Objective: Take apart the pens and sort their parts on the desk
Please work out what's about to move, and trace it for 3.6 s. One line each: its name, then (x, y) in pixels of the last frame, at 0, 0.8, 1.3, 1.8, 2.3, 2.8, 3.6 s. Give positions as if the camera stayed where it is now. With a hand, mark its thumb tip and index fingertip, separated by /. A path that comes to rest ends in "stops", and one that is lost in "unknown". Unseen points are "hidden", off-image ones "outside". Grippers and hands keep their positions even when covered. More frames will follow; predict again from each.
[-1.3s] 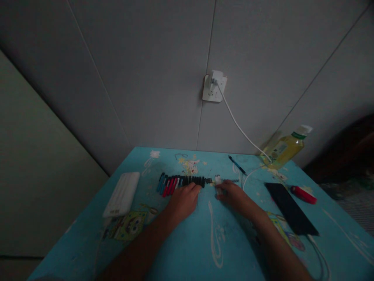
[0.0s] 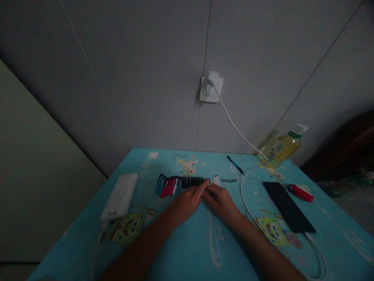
red pen barrel: hidden (198, 185) (198, 188) (189, 181) hidden hidden hidden
left hand: (202, 198)/(208, 182) (198, 186)/(199, 180) (198, 187)/(196, 176) (188, 178)/(186, 170) (196, 192)/(204, 183) (204, 200)/(214, 193) (199, 187)/(203, 179)
right hand: (202, 194)/(201, 193) (203, 193)/(199, 195) (201, 198)/(197, 203) (206, 187)/(201, 186) (211, 176)/(209, 175) (197, 166)/(197, 166) (219, 191)/(216, 187)

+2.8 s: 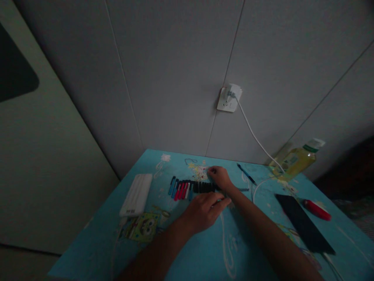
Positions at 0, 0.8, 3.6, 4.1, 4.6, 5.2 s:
left hand: (220, 207)/(230, 200) (214, 193)/(218, 185) outside unknown
right hand: (209, 172)/(208, 172) (233, 199)/(229, 195) unknown

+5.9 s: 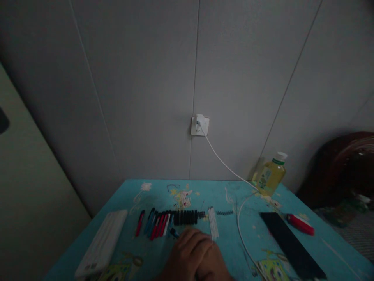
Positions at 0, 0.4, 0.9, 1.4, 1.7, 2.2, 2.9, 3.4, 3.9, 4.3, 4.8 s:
blue pen: (179, 237) (185, 232) (192, 227) (189, 234) stops
left hand: (216, 279)/(215, 244) (194, 241)/(201, 233) (187, 232)/(189, 224) (184, 239)/(184, 239) (183, 237)/(182, 239) (185, 237)/(188, 233) (186, 237)/(187, 231) (186, 237)/(188, 231) stops

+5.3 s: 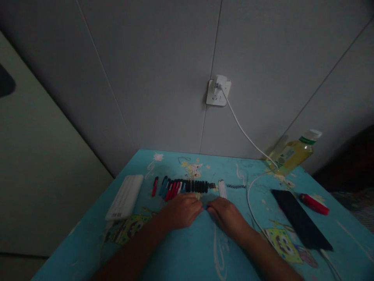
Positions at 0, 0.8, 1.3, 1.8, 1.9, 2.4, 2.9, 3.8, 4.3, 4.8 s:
black pen grip: (210, 208) (211, 207) (211, 206) (212, 205) (214, 204) (222, 194) (226, 192) (196, 184) stops
white pen refill: hidden hidden hidden hidden hidden (208, 193) (192, 175) (220, 218) stops
left hand: (201, 210)/(197, 211) (201, 210)/(197, 210) (201, 209)/(198, 209) (201, 207)/(206, 202) (199, 206)/(206, 201) (191, 199)/(201, 194) (184, 185)/(188, 179) (210, 217)/(210, 214) stops
right hand: (208, 210)/(207, 212) (209, 211)/(207, 207) (210, 209)/(206, 207) (211, 208)/(207, 205) (213, 207)/(210, 203) (221, 197)/(217, 194) (224, 193)/(218, 186) (195, 181)/(194, 177) (191, 180)/(190, 183) (192, 188)/(189, 182)

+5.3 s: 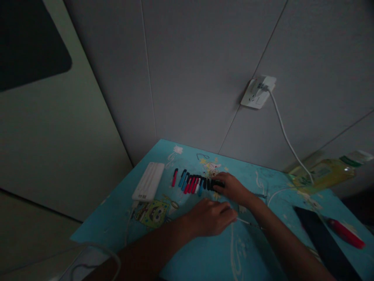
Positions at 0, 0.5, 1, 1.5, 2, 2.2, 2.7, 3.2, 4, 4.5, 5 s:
white pen refill: (244, 222) (244, 222) (244, 221) (245, 222) (244, 222) (244, 221) (232, 198) (235, 202) (235, 202) (236, 204) (237, 205)
left hand: (234, 220)/(231, 216) (234, 220)/(230, 217) (234, 220)/(231, 217) (233, 220)/(230, 217) (233, 219)/(230, 218) (232, 219)/(230, 218) (225, 202)/(225, 201) (225, 205)/(225, 206) stops
right hand: (215, 186)/(211, 181) (215, 188)/(211, 182) (216, 188)/(213, 181) (215, 191)/(210, 180) (217, 191)/(212, 175) (216, 191)/(211, 178) (236, 207)/(231, 196) (249, 202)/(243, 201) (240, 192)/(234, 184) (240, 192)/(235, 185) (240, 190)/(237, 182)

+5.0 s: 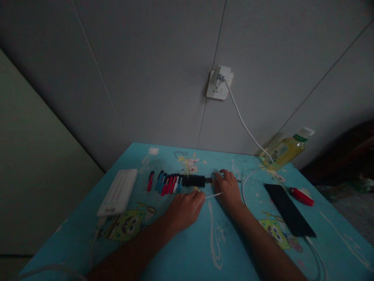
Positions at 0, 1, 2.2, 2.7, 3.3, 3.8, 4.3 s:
white pen refill: (213, 195) (213, 195) (207, 187) (225, 181) (222, 187) stops
right hand: (218, 180)/(214, 173) (215, 180)/(214, 180) (207, 189)/(201, 188) (226, 176)/(222, 176) (220, 190)/(217, 185) stops

